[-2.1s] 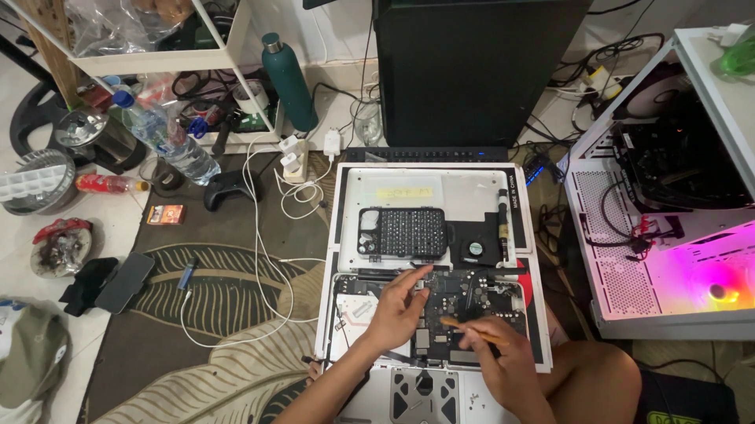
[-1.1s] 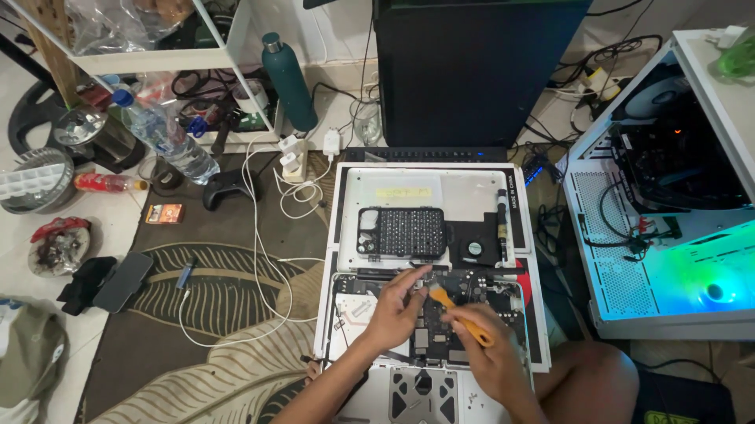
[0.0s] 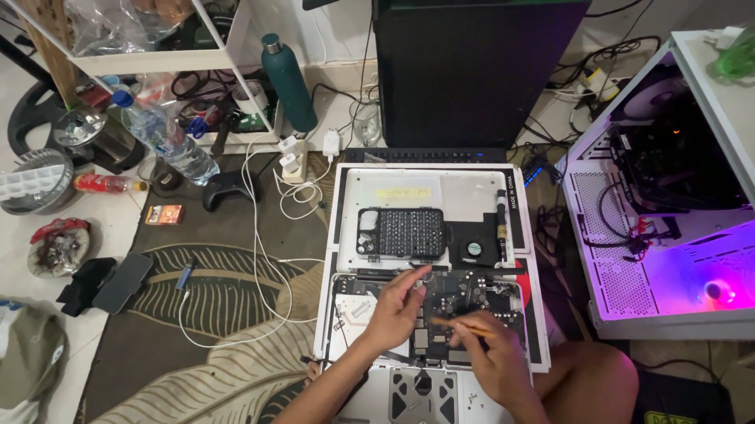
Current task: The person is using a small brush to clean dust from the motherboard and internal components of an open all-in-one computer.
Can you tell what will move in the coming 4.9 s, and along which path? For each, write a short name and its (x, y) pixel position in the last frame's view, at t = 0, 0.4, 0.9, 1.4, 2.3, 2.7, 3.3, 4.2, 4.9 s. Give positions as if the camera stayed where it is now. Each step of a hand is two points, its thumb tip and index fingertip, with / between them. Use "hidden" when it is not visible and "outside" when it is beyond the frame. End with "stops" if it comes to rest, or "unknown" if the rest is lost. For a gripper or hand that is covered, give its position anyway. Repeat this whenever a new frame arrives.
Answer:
small orange-handled brush: (462, 326) (472, 332) (478, 328) (481, 328) (481, 329) (486, 324) (477, 316) (459, 300) (479, 300)
right hand: (458, 331)/(450, 323) (473, 336)/(464, 328) (478, 334)/(470, 328) (478, 333)/(472, 326) (482, 334)/(473, 332) (481, 334)/(473, 326) (471, 327)/(464, 312) (453, 312)/(448, 290) (472, 313)/(465, 298)

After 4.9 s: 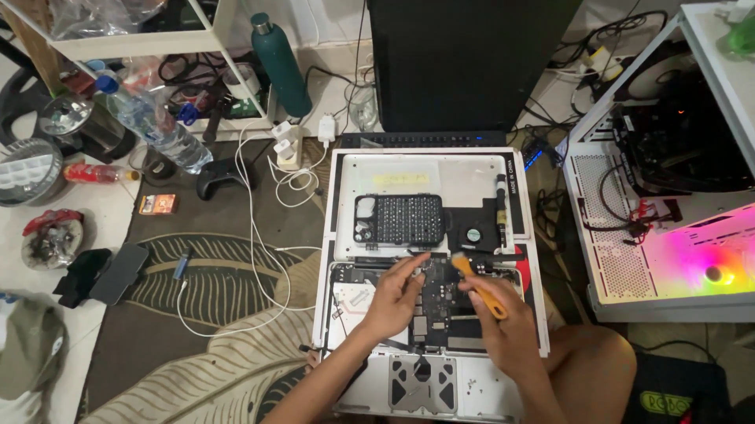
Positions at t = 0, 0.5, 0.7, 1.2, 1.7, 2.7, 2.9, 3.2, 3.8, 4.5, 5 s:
small orange-handled brush: (479, 286) (495, 295) (505, 298) (516, 301) (517, 319) (544, 340) (547, 343) (548, 351) (553, 344) (550, 339) (548, 340)
right hand: (472, 300)/(465, 284) (493, 306)/(488, 289) (501, 304)/(494, 290) (509, 309)/(503, 297) (514, 327)/(507, 313) (539, 347)/(529, 341) (544, 350)/(535, 345) (546, 350)/(535, 357) (545, 350)/(535, 339) (545, 346)/(538, 335) (542, 344)/(537, 334)

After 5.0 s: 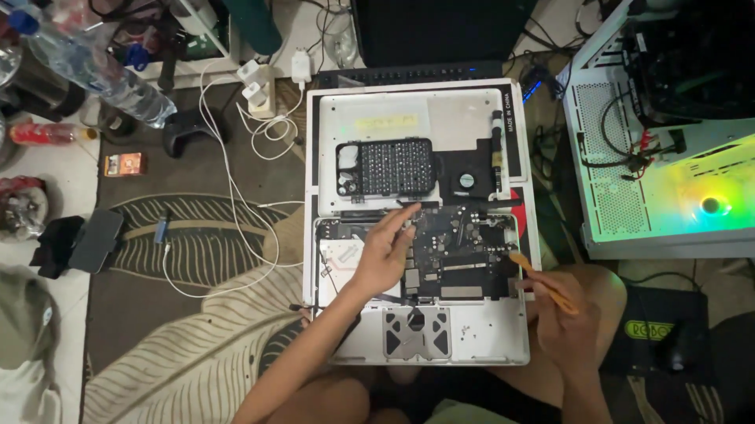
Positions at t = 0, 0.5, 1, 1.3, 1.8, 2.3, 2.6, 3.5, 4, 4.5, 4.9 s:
small orange-handled brush: (544, 284) (541, 291) (530, 282) (501, 276) (496, 239) (478, 238) (477, 266) (440, 262) (450, 288) (469, 276) (497, 274)
right hand: (538, 288)/(532, 278) (539, 290)/(531, 289) (521, 284)/(518, 277) (496, 285)/(488, 278) (486, 245)/(482, 237) (468, 248)/(464, 234) (469, 271)/(461, 265) (437, 270)/(427, 257) (442, 298)/(433, 286) (462, 287)/(455, 274) (489, 278)/(481, 269)

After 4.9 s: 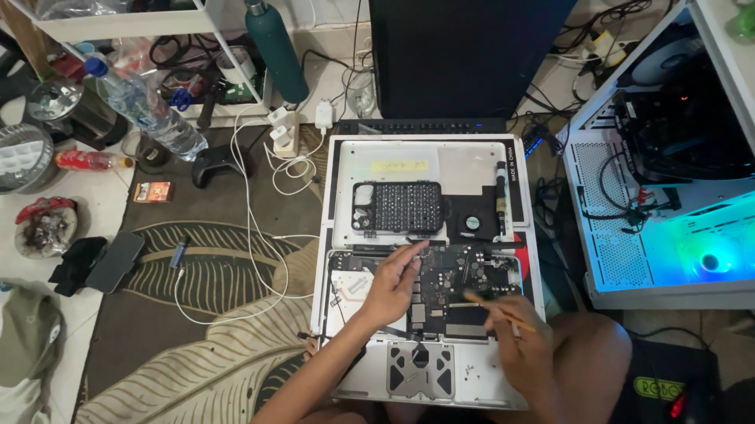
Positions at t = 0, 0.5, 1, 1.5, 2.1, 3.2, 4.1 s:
small orange-handled brush: (500, 312) (526, 312) (526, 318) (540, 325) (550, 327) (539, 312) (550, 333)
right hand: (492, 316)/(485, 307) (520, 320)/(509, 312) (522, 320)/(506, 319) (535, 324)/(524, 321) (543, 329)/(532, 324) (534, 322)/(527, 298) (546, 335)/(540, 324)

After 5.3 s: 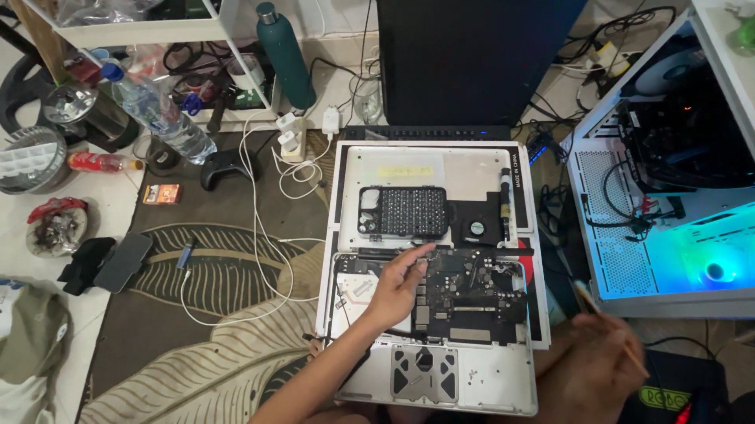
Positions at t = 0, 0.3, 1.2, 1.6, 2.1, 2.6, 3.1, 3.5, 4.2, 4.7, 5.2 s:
small orange-handled brush: (609, 327) (597, 308) hidden hidden (492, 336) (560, 322) (555, 309) (556, 307) (514, 322) (468, 333) (443, 337)
black motherboard: (468, 291) (468, 284) (454, 318) (432, 329) (434, 329) (498, 293) (482, 293) (482, 293) (476, 291) stops
left hand: (422, 268)/(434, 246) (413, 259)/(424, 234) (416, 260)/(424, 253) (420, 273)/(434, 263) (449, 302)/(455, 275) (428, 284)/(440, 274) (444, 308)/(448, 287) (449, 333)/(448, 287) (446, 329)/(445, 285) (438, 331)/(449, 286) (423, 329)/(444, 286)
right hand: (617, 334)/(599, 319) (605, 312)/(592, 299) (436, 333)/(446, 297) (434, 335)/(423, 310) (465, 334)/(460, 321) (537, 314)/(547, 319) (516, 312)/(533, 305) (514, 314)/(535, 289) (508, 339)/(503, 334) (463, 342)/(459, 325) (434, 349)/(425, 331)

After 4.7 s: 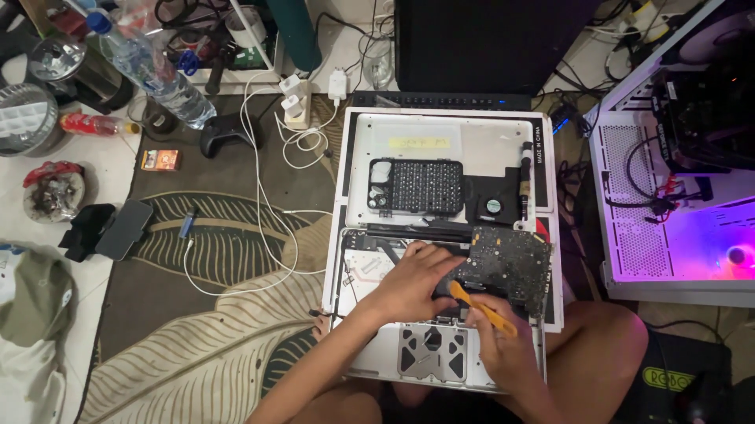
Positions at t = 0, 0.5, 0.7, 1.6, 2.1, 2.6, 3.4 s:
small orange-handled brush: (481, 309) (456, 313) (461, 308) (488, 300) (489, 267) (505, 289) (513, 276)
left hand: (450, 305)/(463, 260) (434, 303)/(458, 260) (438, 306)/(459, 259) (451, 305)/(459, 262) stops
right hand: (475, 318)/(472, 300) (446, 325)/(438, 306) (451, 321)/(441, 306) (483, 315)/(475, 300) (478, 283)/(475, 263) (493, 302)/(488, 286) (501, 281)/(498, 272)

